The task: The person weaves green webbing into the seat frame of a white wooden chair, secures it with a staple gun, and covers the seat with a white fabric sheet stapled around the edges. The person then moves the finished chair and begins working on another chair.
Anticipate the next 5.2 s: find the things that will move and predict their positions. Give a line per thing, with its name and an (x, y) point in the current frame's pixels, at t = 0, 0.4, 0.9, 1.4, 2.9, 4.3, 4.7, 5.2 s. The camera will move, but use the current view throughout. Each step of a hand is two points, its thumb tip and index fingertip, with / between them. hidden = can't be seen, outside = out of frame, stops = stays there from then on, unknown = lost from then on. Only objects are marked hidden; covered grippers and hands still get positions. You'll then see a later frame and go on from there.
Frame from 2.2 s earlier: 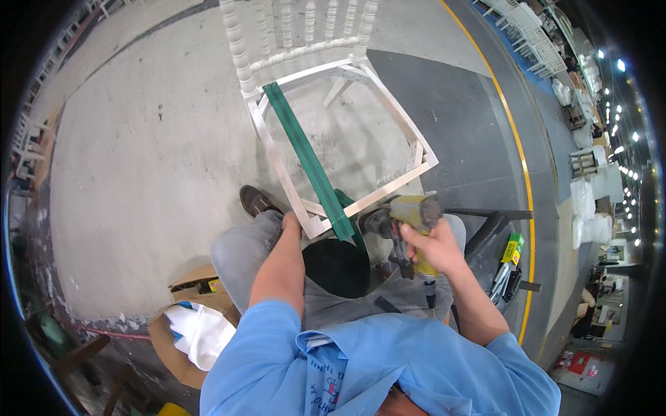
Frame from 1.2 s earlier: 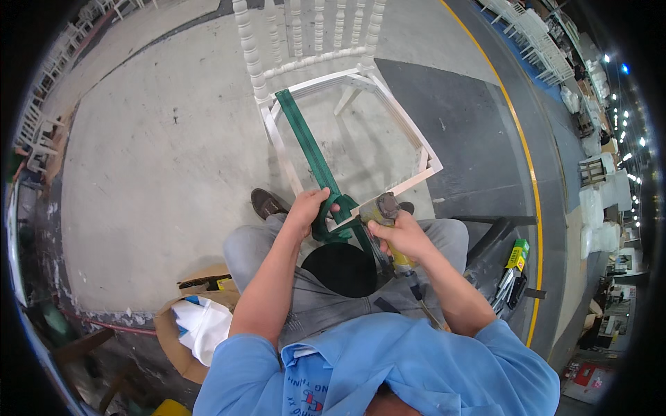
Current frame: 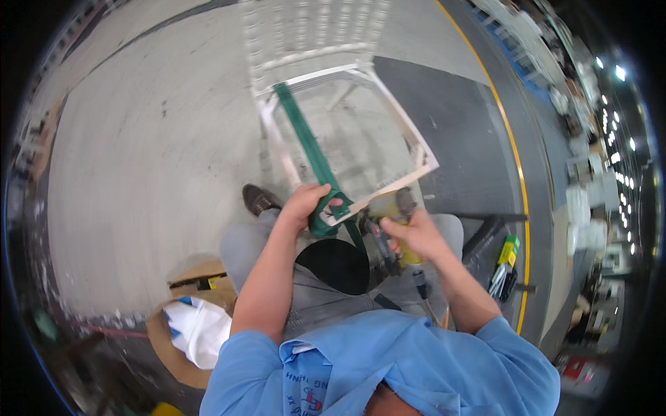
yellow pneumatic staple gun: (400, 231) (498, 268) (427, 244) (424, 232) (418, 244) (438, 223) (478, 225) (434, 229)
green webbing strap: (309, 148) (314, 159) (320, 158) (320, 158) (320, 158) (320, 158) (320, 158) (314, 162)
left hand: (331, 185)/(337, 193) (339, 229)/(333, 217) (420, 240)/(418, 242) (483, 275)/(480, 257) (473, 264)/(469, 243) (472, 248)/(467, 234) (404, 236)/(391, 223) (351, 233)/(346, 233)
right hand: (384, 221)/(385, 219) (522, 258)/(514, 262) (498, 251)/(478, 241) (493, 238)/(481, 230) (491, 269)/(491, 266) (481, 216)/(462, 226) (500, 233)/(494, 223) (451, 238)/(445, 232)

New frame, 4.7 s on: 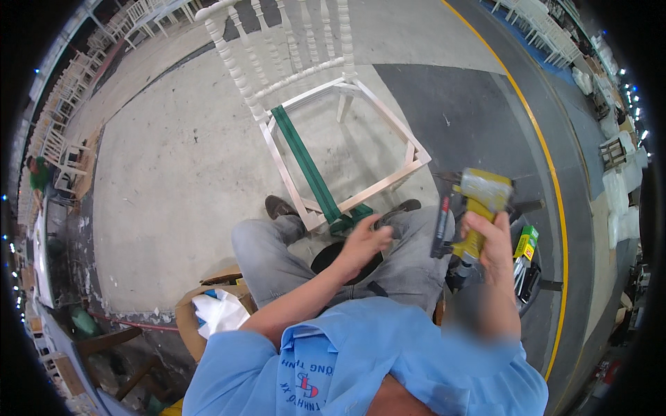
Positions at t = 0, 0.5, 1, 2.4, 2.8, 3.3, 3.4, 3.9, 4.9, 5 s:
yellow pneumatic staple gun: (475, 213) (411, 223) (349, 216) (428, 207) (495, 279) stops
red-handled scissors: hidden hidden hidden hidden hidden (494, 313) (499, 312) (491, 269) (390, 181) (456, 193)
green webbing strap: (307, 166) (297, 170) (296, 158) (297, 159) (292, 163) (280, 159) (281, 160) (282, 163) (286, 157) (270, 195)
long green webbing length: (360, 215) (360, 215) (360, 215) (360, 215) (360, 215) (360, 215) (360, 215) (360, 215) (330, 217) (344, 209)
left hand: (381, 228)/(374, 218) (344, 231)/(342, 232) (310, 186)/(317, 192) (313, 195)/(320, 197) (321, 225)/(320, 214) (319, 216)/(315, 214) (317, 215)/(315, 213) (299, 203)/(310, 207) (318, 196)/(326, 189) (348, 194)/(356, 187)
right hand: (469, 213)/(467, 205) (407, 223)/(407, 218) (336, 219)/(345, 222) (416, 201)/(418, 202) (500, 262)/(493, 266) (492, 299)/(497, 303) (487, 312)/(500, 312) (478, 271)/(492, 255) (382, 190)/(385, 171) (435, 194)/(448, 179)

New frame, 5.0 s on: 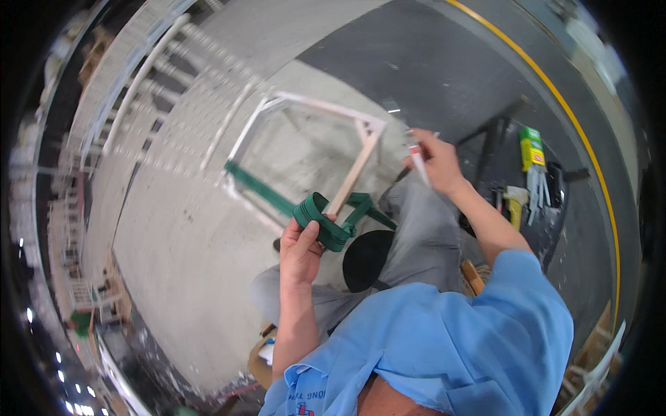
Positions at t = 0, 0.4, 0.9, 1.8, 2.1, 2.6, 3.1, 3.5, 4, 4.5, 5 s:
white wooden chair frame: (268, 146) (263, 150) (267, 169) (263, 178) stops
red-handled scissors: (416, 156) (542, 232) (538, 236) stops
long green webbing length: (329, 224) (361, 211) (361, 211) (263, 187) (351, 216) (351, 216) (354, 221) (347, 211) (345, 199) (347, 200) (332, 200)
left hand: (313, 221)/(317, 209) (353, 209)/(347, 200) (345, 246)/(344, 242) (165, 194)/(171, 178) (325, 220)/(328, 211) (316, 217)/(317, 214) (319, 216)/(312, 211) (292, 180)/(290, 179) (277, 145)/(278, 148) (282, 155)/(273, 147) (282, 159)/(273, 147)
right hand: (401, 164)/(406, 140) (538, 231)/(551, 228) (509, 169)/(517, 156) (356, 256)/(347, 250) (358, 215)/(352, 207) (337, 211)/(334, 207) (329, 206)/(323, 199) (329, 205)/(322, 189) (307, 169)/(299, 150) (294, 155)/(284, 143) (395, 146)/(396, 142)

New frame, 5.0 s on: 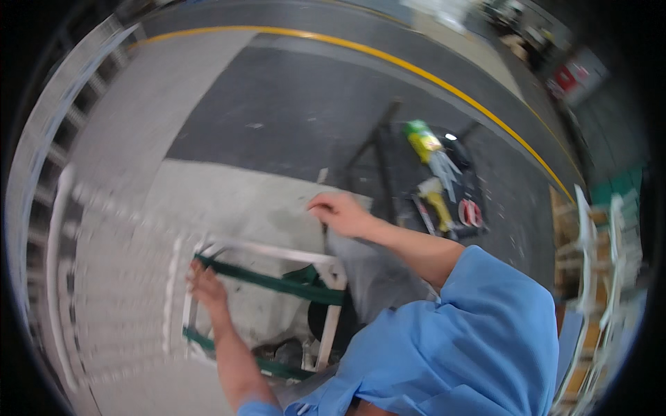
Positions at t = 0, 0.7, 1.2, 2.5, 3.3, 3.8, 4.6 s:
yellow pneumatic staple gun: (435, 206) (428, 196) (218, 249) (215, 248) (213, 254) (218, 247) (436, 201)
long green webbing length: (268, 281) (269, 276) (272, 272) (278, 269) (279, 267) (270, 270) (279, 291)
left hand: (206, 268)/(191, 259) (215, 265)/(194, 255) (218, 260)/(197, 251) (224, 255)/(226, 257) (225, 255)/(227, 256) (229, 257)/(234, 255) (327, 305)/(335, 295)
right hand: (314, 213)/(312, 207) (416, 202)/(412, 181) (202, 253)/(211, 249) (202, 254)/(209, 253) (200, 261)/(211, 257) (206, 250)/(214, 248) (427, 184)/(422, 193)

